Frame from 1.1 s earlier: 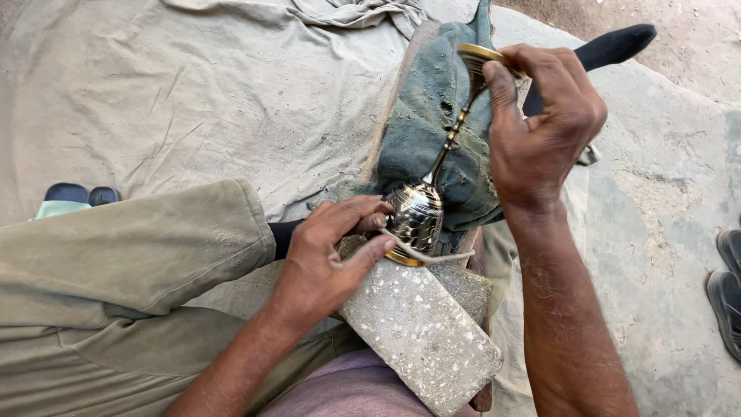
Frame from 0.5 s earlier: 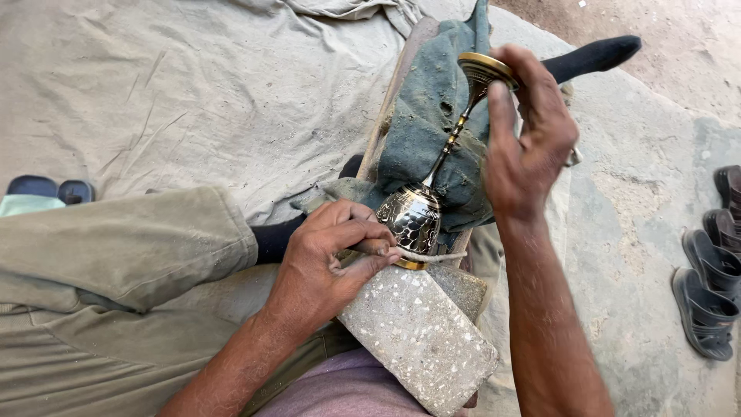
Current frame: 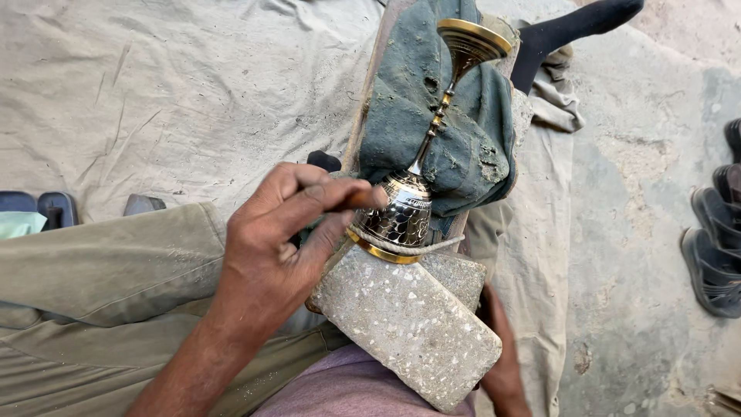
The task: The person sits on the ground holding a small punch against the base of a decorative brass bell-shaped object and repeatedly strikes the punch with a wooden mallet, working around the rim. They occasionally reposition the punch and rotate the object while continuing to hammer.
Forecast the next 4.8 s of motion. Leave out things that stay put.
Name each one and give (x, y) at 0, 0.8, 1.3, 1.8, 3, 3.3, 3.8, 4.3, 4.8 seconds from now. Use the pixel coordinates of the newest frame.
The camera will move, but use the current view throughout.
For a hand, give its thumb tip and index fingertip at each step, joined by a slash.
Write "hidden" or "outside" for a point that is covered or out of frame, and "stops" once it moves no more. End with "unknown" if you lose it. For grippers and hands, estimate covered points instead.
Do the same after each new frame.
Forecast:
wooden mallet stick: (484, 307) (621, 271) (643, 217) (557, 248) (687, 209) (660, 174) (505, 216) (484, 228) (471, 237)
small brown punch: (361, 200) (456, 214) (474, 220) (476, 220) (450, 216) (450, 216) (447, 236) (421, 378) (395, 351)
left hand: (349, 219)/(360, 180) (450, 248)/(468, 206) (453, 249)/(477, 201) (457, 247)/(476, 202) (440, 244)/(454, 195) (437, 244)/(452, 202) (433, 255)/(447, 221) (409, 377)/(410, 349) (409, 235)/(364, 200)
right hand: (455, 322)/(482, 274) (526, 317)/(545, 296) (580, 288)/(593, 262) (581, 289)/(593, 256) (583, 256)/(612, 214) (574, 252)/(592, 214) (552, 260)/(568, 228) (453, 261)/(460, 245) (443, 256)/(452, 242)

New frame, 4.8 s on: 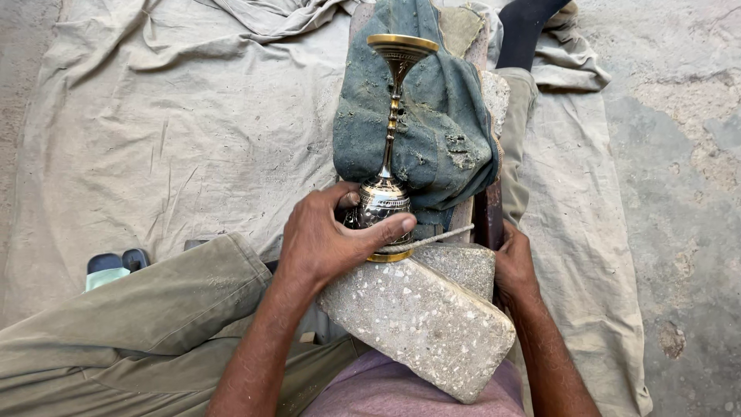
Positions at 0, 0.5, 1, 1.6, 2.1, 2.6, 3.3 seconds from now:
engraved brass goblet: (388, 159) (390, 157) (388, 156) (385, 140) stops
wooden mallet stick: (491, 220) (490, 222) (491, 219) (492, 219) (504, 211) (622, 189) (566, 112)
small brown punch: (402, 341) (367, 316) (331, 289) (336, 234) (341, 182) (393, 149) (387, 128)
left hand: (401, 229)/(360, 204) (383, 222)/(370, 189) (376, 272)/(377, 246) (422, 377)/(421, 386) (358, 203)/(357, 185) (391, 184)/(395, 147) (394, 172)/(397, 111)
right hand: (464, 245)/(474, 229) (465, 244)/(474, 223) (467, 244)/(476, 220) (469, 245)/(476, 220) (481, 240)/(487, 221) (556, 234)/(574, 191) (587, 179)/(589, 145)

